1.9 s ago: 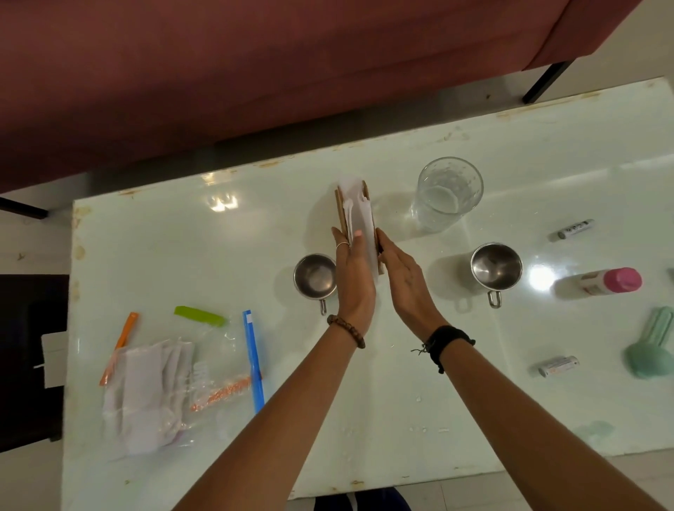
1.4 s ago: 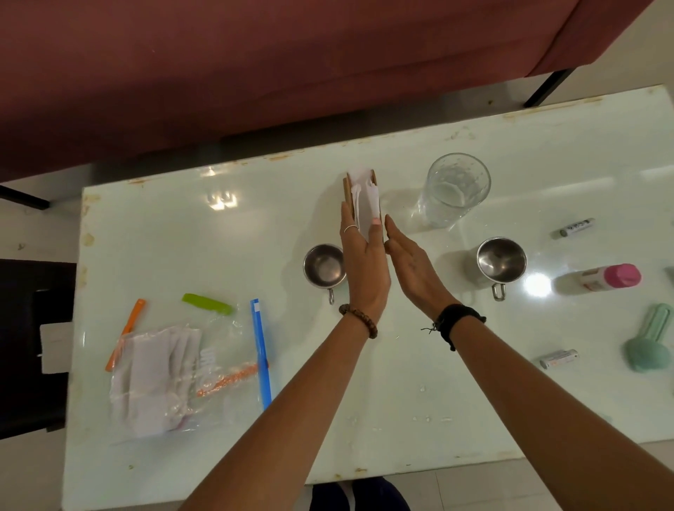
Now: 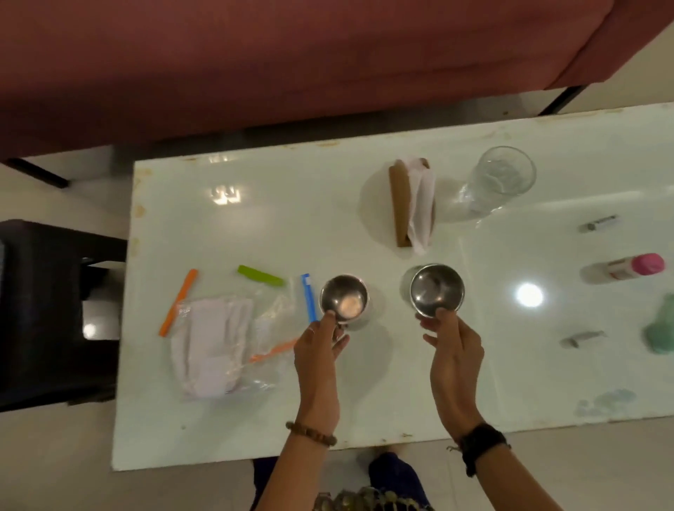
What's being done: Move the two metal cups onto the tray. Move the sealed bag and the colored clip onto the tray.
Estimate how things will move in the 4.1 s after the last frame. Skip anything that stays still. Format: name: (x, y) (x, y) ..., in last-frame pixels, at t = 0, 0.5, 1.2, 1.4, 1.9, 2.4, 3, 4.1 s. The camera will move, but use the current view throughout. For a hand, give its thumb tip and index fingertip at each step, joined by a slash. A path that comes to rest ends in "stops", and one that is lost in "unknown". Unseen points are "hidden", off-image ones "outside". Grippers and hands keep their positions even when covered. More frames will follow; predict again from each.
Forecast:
small steel cup: (344, 298) outside outside outside stops
small steel cup: (436, 291) (24, 267) outside outside outside stops
clear zip bag with blue seal and tissues: (240, 342) (240, 342) (240, 342) (240, 342) (240, 342) (240, 342) (250, 344) (113, 303)
left hand: (333, 316)/(339, 330) outside outside outside outside (156, 297)/(147, 270) (287, 279)/(292, 261) (23, 252)/(30, 261)
right hand: (441, 311)/(417, 320) (18, 278)/(28, 302) outside outside outside (169, 270)/(159, 270) (301, 301)/(313, 291) (74, 356)/(103, 371)

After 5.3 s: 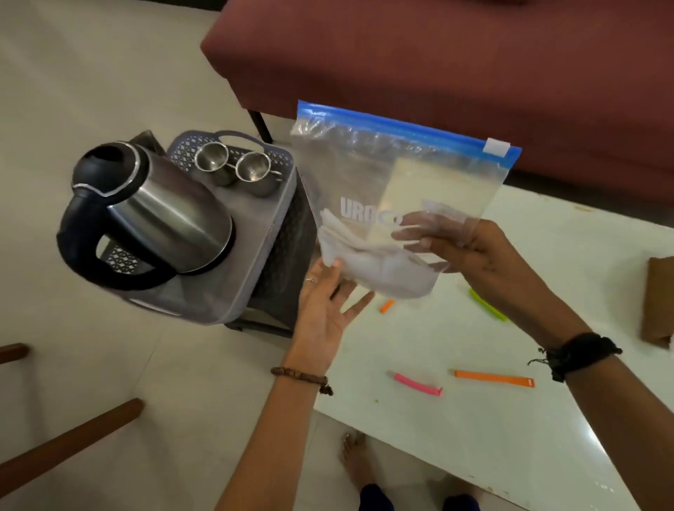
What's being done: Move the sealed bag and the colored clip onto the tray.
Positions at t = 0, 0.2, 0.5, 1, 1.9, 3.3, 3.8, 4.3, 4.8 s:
clear zip bag with blue seal and tissues: (392, 200) (330, 150) (226, 137) (219, 154) (202, 140) (211, 147) stops
orange bag clip: (388, 306) (388, 306) (388, 306) (388, 306) (388, 306) (418, 300) (227, 235) (238, 247) (239, 256)
orange bag clip: (494, 378) (494, 378) (494, 378) (494, 378) (494, 378) (488, 358) (266, 247) (247, 235) (247, 247)
left hand: (341, 263)/(341, 251) (293, 233)/(264, 223) (252, 188)/(212, 185) (245, 206)/(234, 174) (236, 211)/(229, 194) (421, 322)/(423, 301) (218, 259)/(221, 239) (236, 249)/(236, 245) (431, 403)/(435, 366)
right hand: (424, 238)/(398, 219) (354, 189)/(332, 179) (271, 159)/(247, 154) (260, 164)/(236, 161) (250, 176)/(242, 167) (491, 358)/(491, 359) (258, 247)/(270, 237) (242, 234)/(242, 230) (471, 301)/(471, 292)

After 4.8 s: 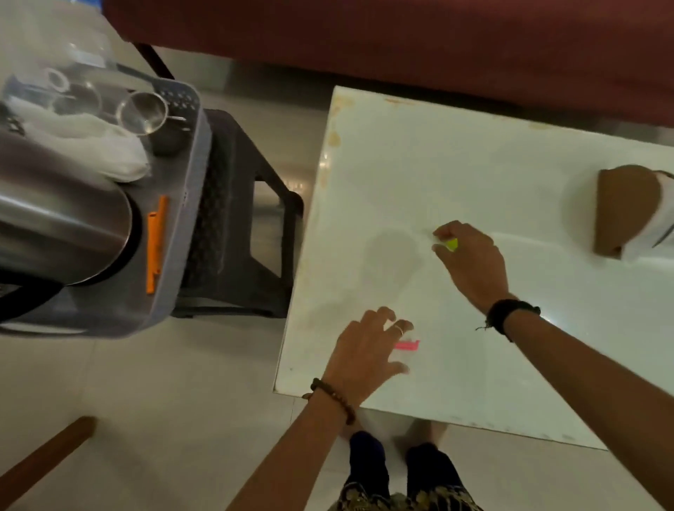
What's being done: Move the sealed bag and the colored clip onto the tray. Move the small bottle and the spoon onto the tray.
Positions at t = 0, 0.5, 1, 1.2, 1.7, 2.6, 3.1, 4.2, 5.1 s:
green bag clip: (451, 243) (410, 250) (140, 207) (150, 252) (163, 243) stops
pink bag clip: (405, 345) (372, 294) (122, 234) (140, 243) (146, 251) stops
white battery: hidden hidden hidden hidden hidden outside outside (602, 288) (143, 240)
white battery: hidden hidden hidden hidden hidden outside outside (580, 297) (176, 212)
left hand: (411, 362)/(409, 322) (375, 295)/(373, 288) (125, 238)/(122, 232) (139, 237)/(137, 249) (285, 237)/(289, 232) outside outside (568, 300)/(572, 284) (154, 246)/(134, 241)
right hand: (437, 244)/(437, 234) (409, 257)/(411, 251) (132, 214)/(129, 173) (153, 216)/(151, 208) (298, 222)/(295, 220) outside outside (588, 305)/(590, 288) (167, 214)/(175, 192)

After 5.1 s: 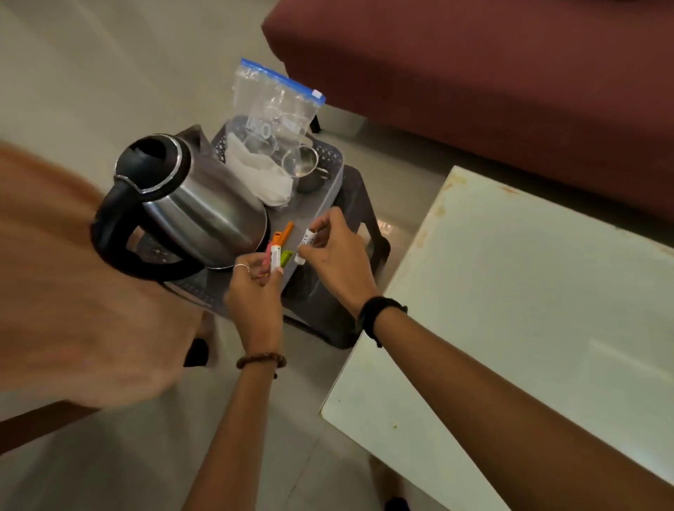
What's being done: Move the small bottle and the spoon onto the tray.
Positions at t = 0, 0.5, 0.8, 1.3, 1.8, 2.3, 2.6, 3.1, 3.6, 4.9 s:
white battery: (276, 258) (283, 234) stops
white battery: (305, 245) (287, 233) (286, 240) stops
left hand: (280, 263)/(269, 255) (285, 235)/(281, 236) (286, 230)/(286, 235) (537, 361)/(547, 361) outside outside outside outside outside (267, 263)/(259, 261)
right hand: (299, 246)/(311, 232) (298, 221)/(299, 213) (298, 215)/(302, 220) (542, 357)/(539, 353) outside outside outside outside outside (271, 253)/(273, 259)

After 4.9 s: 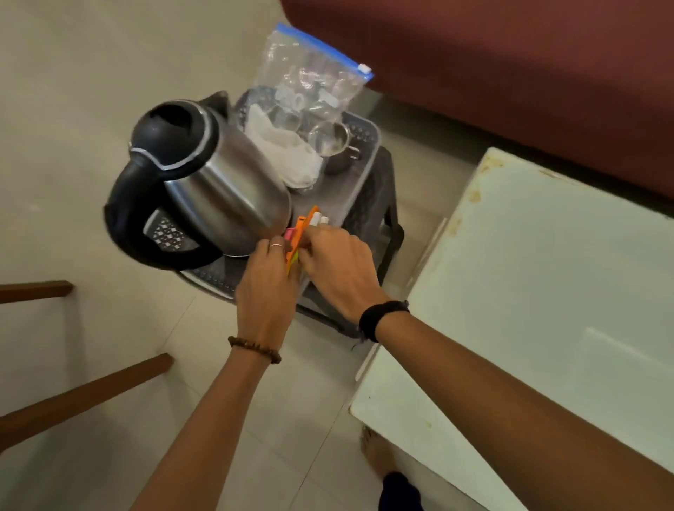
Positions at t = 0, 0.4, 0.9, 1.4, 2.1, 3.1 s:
small bottle with pink cap: outside outside outside outside outside (311, 204)
mint green spoon: outside outside outside outside outside (347, 193)
left hand: (299, 252)/(289, 250) (592, 376)/(606, 376) outside outside outside (324, 203)/(313, 180)
right hand: (305, 241)/(305, 248) (641, 371)/(624, 369) outside outside outside (331, 209)/(335, 189)

